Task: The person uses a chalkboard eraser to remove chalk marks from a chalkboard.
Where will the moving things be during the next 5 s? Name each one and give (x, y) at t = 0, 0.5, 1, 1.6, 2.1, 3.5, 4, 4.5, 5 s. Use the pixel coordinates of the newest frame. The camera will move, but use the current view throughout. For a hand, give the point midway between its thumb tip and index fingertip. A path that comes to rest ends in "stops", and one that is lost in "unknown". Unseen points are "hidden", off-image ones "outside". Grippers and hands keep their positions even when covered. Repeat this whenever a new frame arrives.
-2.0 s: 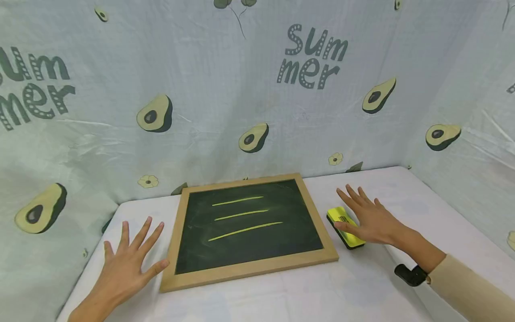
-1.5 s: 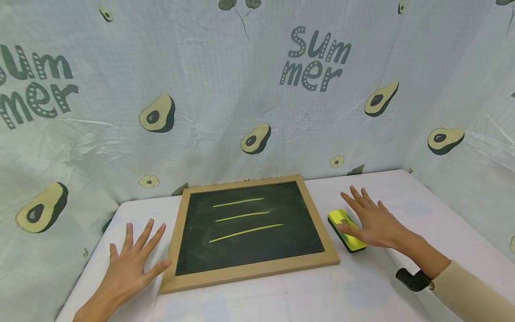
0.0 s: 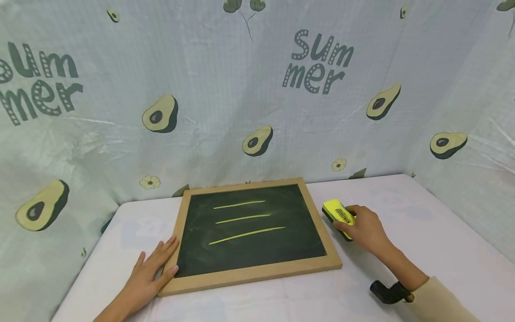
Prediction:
yellow chalkboard eraser: (341, 219) (300, 202) (285, 195) (278, 195) (264, 195) (221, 200) (220, 201) (219, 201) (254, 194)
right hand: (337, 216) (298, 201) (282, 194) (275, 193) (260, 194) (218, 199) (216, 200) (217, 201) (250, 195)

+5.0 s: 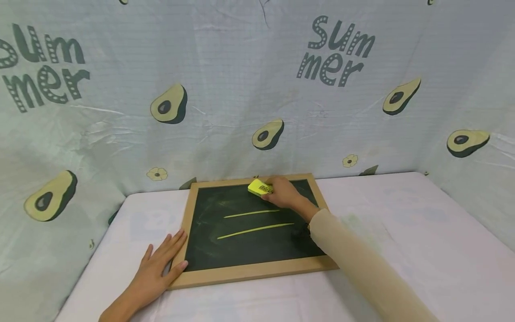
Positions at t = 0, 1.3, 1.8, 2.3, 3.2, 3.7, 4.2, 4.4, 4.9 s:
yellow chalkboard eraser: (263, 190) (283, 190) (264, 192) (240, 195) (234, 195) (271, 196) (294, 200) (294, 200) (289, 201)
right hand: (259, 190) (279, 188) (259, 190) (236, 194) (230, 194) (265, 192) (289, 197) (289, 198) (284, 198)

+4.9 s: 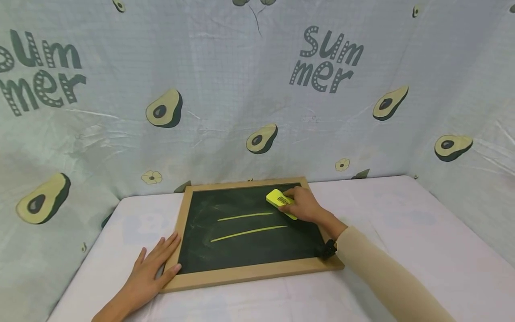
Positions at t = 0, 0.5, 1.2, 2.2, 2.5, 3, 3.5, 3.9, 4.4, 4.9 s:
yellow chalkboard eraser: (282, 204) (270, 205) (247, 207) (217, 212) (224, 212) (275, 201) (291, 201) (288, 201) (264, 204) (232, 209)
right hand: (277, 201) (264, 202) (243, 204) (213, 211) (222, 210) (271, 199) (286, 198) (283, 198) (259, 201) (227, 207)

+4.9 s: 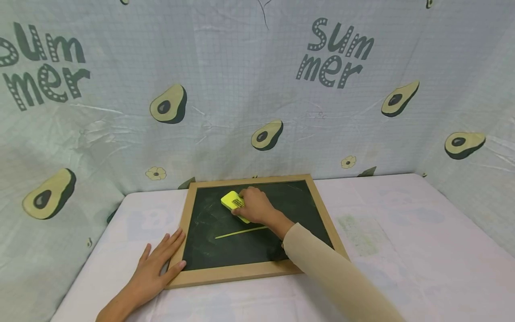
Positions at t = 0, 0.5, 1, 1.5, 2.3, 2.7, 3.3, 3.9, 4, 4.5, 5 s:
yellow chalkboard eraser: (237, 207) (216, 213) (227, 215) (278, 207) (304, 213) (290, 217) (251, 221) (215, 230) (214, 230) (242, 225) (298, 216)
right hand: (232, 204) (212, 210) (222, 211) (272, 204) (300, 209) (285, 212) (246, 218) (213, 228) (212, 229) (238, 222) (293, 212)

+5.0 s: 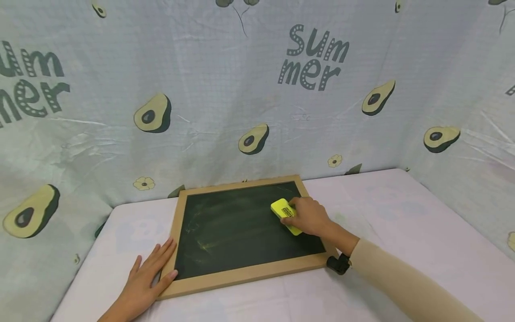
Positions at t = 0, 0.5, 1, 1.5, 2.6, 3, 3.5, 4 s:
yellow chalkboard eraser: (287, 216) (296, 215) (285, 217) (256, 225) (204, 245) (234, 233) (314, 208) (346, 222)
right hand: (282, 213) (291, 210) (279, 212) (250, 221) (200, 241) (228, 228) (307, 202) (341, 216)

